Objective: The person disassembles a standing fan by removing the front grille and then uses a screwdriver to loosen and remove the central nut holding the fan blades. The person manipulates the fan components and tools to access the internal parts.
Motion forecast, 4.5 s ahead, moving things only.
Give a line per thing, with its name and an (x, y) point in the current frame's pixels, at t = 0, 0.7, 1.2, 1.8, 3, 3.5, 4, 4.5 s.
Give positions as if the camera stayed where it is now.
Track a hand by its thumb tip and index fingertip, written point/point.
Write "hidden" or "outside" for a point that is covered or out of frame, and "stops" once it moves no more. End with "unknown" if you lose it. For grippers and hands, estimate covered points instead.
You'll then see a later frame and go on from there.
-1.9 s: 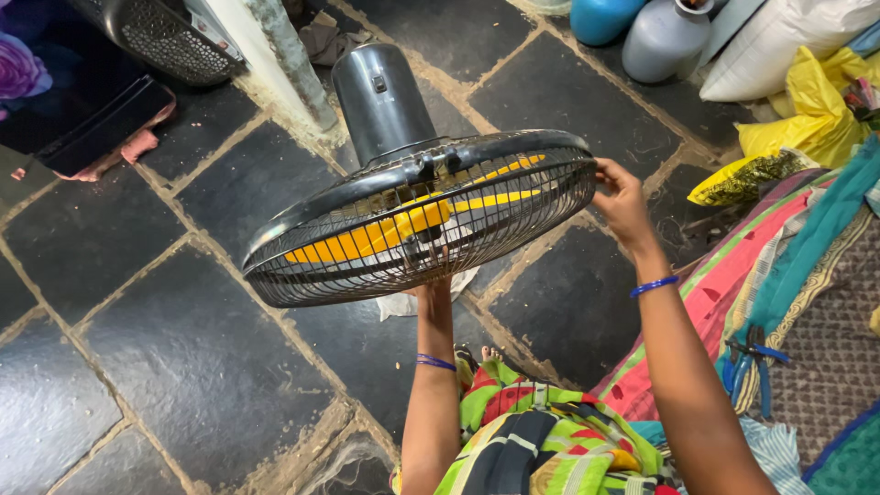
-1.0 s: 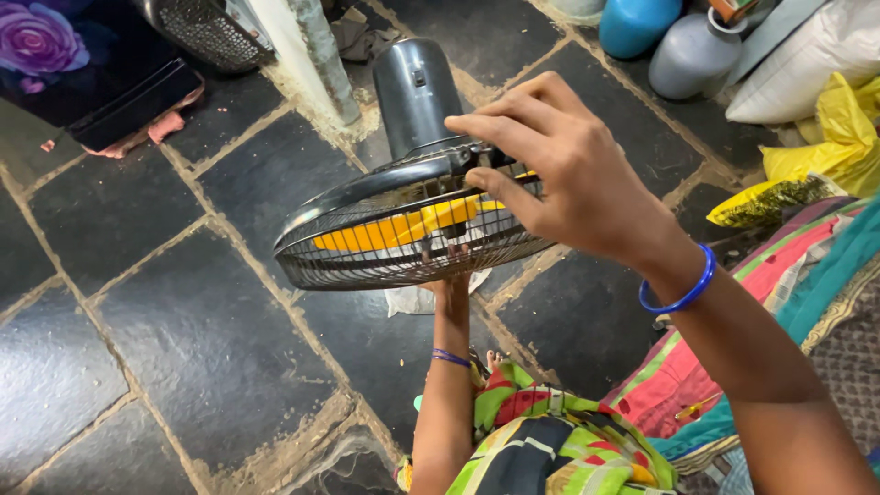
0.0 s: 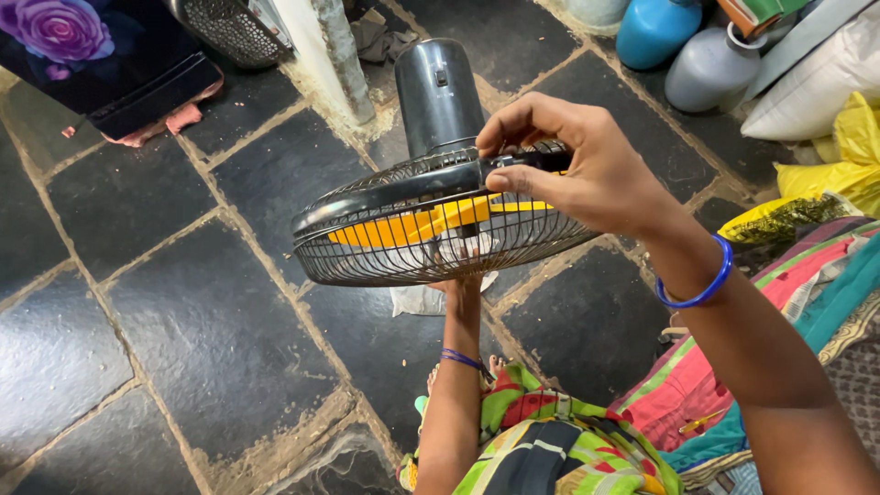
black plastic fan rim ring: (457, 177) (460, 185) (457, 184) (454, 200) (456, 186) (462, 193) (460, 190) (460, 177)
right hand: (492, 183)/(487, 144) (496, 203)/(485, 175) (495, 198)/(484, 177) (501, 199)/(479, 192) (489, 202)/(481, 183) (488, 207)/(489, 167) (482, 196)/(485, 150) (473, 187)/(493, 145)

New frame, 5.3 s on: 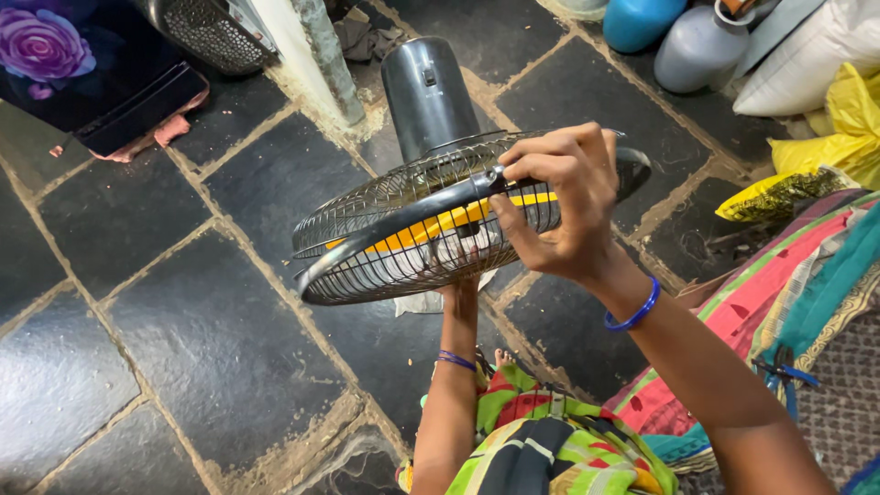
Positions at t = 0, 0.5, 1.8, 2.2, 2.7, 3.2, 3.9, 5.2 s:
black plastic fan rim ring: (461, 193) (468, 189) (477, 190) (465, 193) (472, 205) (521, 268) (495, 266) (496, 231)
front wire fan grille: (458, 245) (460, 245) (460, 244) (452, 235) (456, 235) (459, 240) (448, 239) (469, 229)
left hand: (486, 243)/(477, 229) (484, 243)/(471, 228) (488, 240)/(471, 231) (422, 264)/(436, 234) (429, 266)/(445, 223) (430, 269)/(452, 225) (389, 305)/(394, 292) (327, 298)/(338, 271)
right hand: (494, 192)/(517, 173) (510, 195)/(515, 176) (515, 192)/(524, 180) (513, 204)/(515, 178) (499, 223)/(510, 206) (508, 241)/(529, 212) (552, 202)/(581, 201) (638, 166)/(635, 186)

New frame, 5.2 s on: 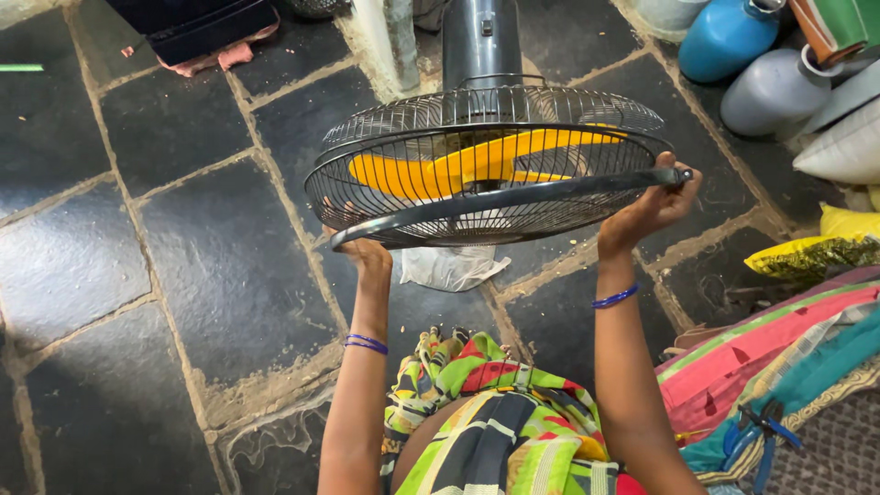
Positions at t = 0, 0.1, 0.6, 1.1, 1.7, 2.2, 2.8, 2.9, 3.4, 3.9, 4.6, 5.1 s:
black plastic fan rim ring: (509, 198) (508, 197) (515, 232) (530, 262) (531, 279) (532, 281) (535, 308) (537, 324) (544, 321) (550, 331) (552, 345) (553, 376)
front wire fan grille: (484, 193) (486, 190) (489, 188) (493, 184) (493, 187) (490, 190) (484, 195) (483, 196) (478, 200) (477, 231) (471, 215) (471, 217)
left hand: (334, 229)/(351, 207) (333, 229)/(351, 207) (328, 205)/(345, 179) (347, 191)/(337, 181) (324, 196)/(330, 174) (330, 209)/(338, 192) (338, 214)/(351, 193) (340, 216)/(356, 194) (356, 224)/(367, 203) (374, 220)/(397, 199) (376, 230)/(389, 213) (391, 217)/(410, 201)
right hand: (667, 162)/(660, 183) (668, 161)/(659, 181) (659, 176)/(669, 160) (683, 165)/(670, 175) (690, 173)/(668, 167) (684, 175)/(669, 170) (683, 172)/(660, 159) (683, 170)/(660, 160) (680, 169)/(661, 167) (684, 163)/(666, 162) (673, 185)/(664, 164) (682, 186)/(663, 182)

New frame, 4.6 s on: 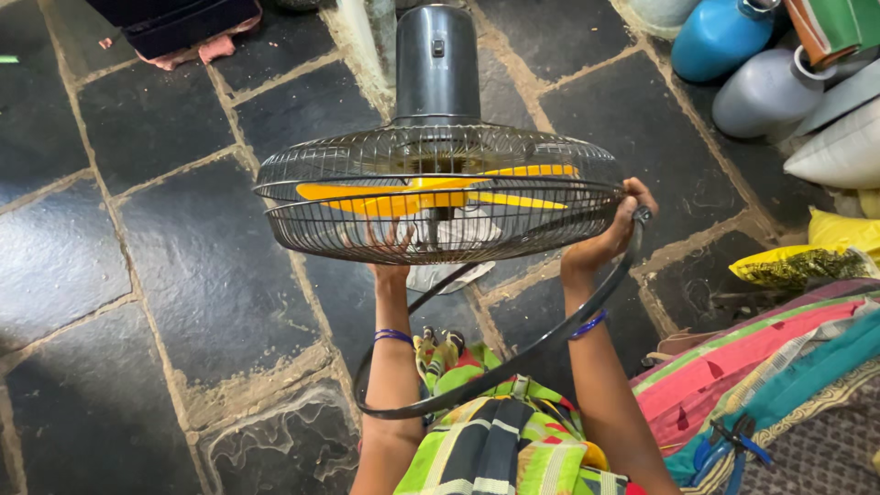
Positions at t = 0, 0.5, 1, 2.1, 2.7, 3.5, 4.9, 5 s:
black plastic fan rim ring: (516, 364) (518, 395) (514, 387) (466, 234) (371, 163) (360, 171) (343, 177) (341, 177)
front wire fan grille: (443, 227) (443, 228) (433, 209) (431, 206) (428, 210) (437, 213) hidden hidden
left hand: (352, 239)/(366, 220) (367, 225)/(387, 208) (367, 229)/(389, 205) (367, 230)/(390, 201) (366, 231)/(388, 198) (373, 237)/(396, 206) unknown
right hand: (635, 205)/(628, 182) (646, 204)/(628, 199) (633, 207)/(617, 209) (614, 193)/(625, 190) (456, 183)/(469, 152) (401, 179)/(414, 148) (362, 197)/(375, 162) (362, 196)/(372, 162)

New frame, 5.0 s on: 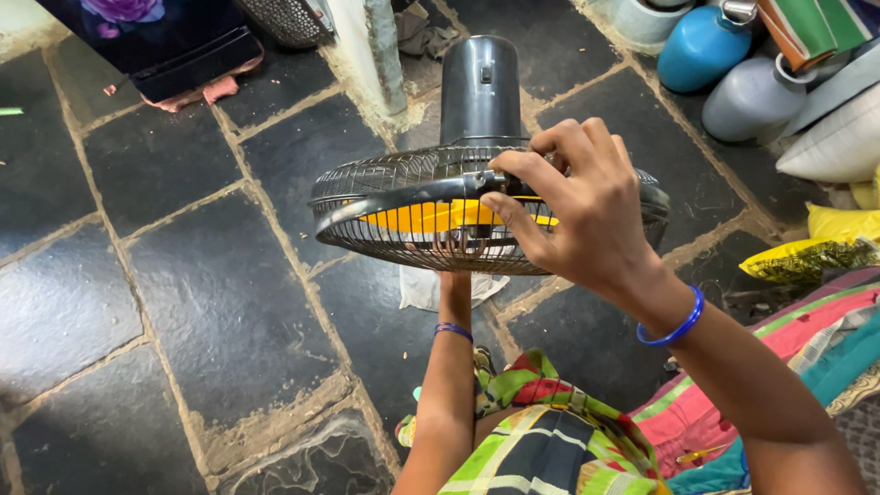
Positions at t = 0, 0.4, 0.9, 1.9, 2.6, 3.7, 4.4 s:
black plastic fan rim ring: (470, 183) (465, 191) (462, 192) (447, 181) (462, 170) stops
right hand: (489, 200)/(502, 167) (482, 204)/(491, 167) (473, 209)/(493, 174) (422, 202)/(443, 173) (366, 200)/(397, 167) (370, 201)/(403, 172) (369, 198)/(408, 176)

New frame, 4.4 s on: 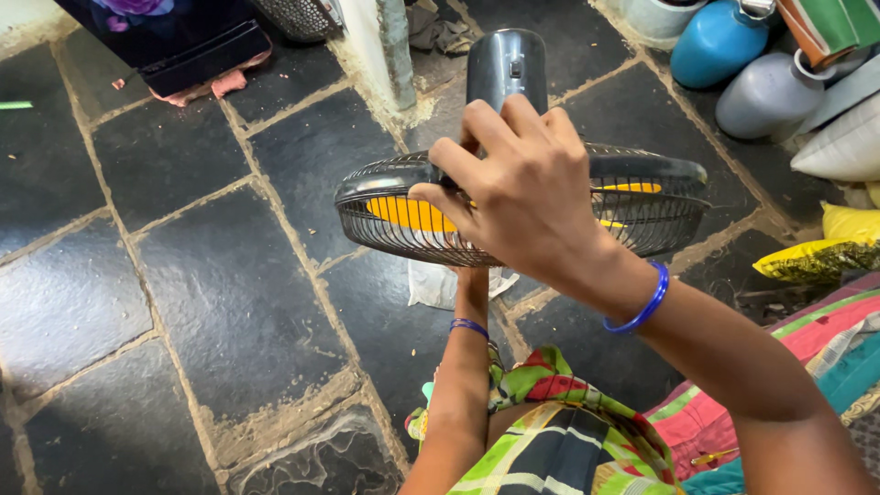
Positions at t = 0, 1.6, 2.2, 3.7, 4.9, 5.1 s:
black plastic fan rim ring: (509, 168) (512, 178) (510, 177) (518, 188) stops
front wire fan grille: (506, 227) (493, 234) (492, 233) (492, 238) hidden hidden
left hand: (424, 256)/(449, 219) (502, 242)/(476, 213) (426, 247)/(448, 211) (428, 247)/(451, 210) unknown
right hand: (413, 192)/(454, 170) (586, 192)/(590, 159) (581, 191)/(589, 160) (596, 204)/(608, 172) (618, 194)/(617, 163) (620, 194)/(620, 164)

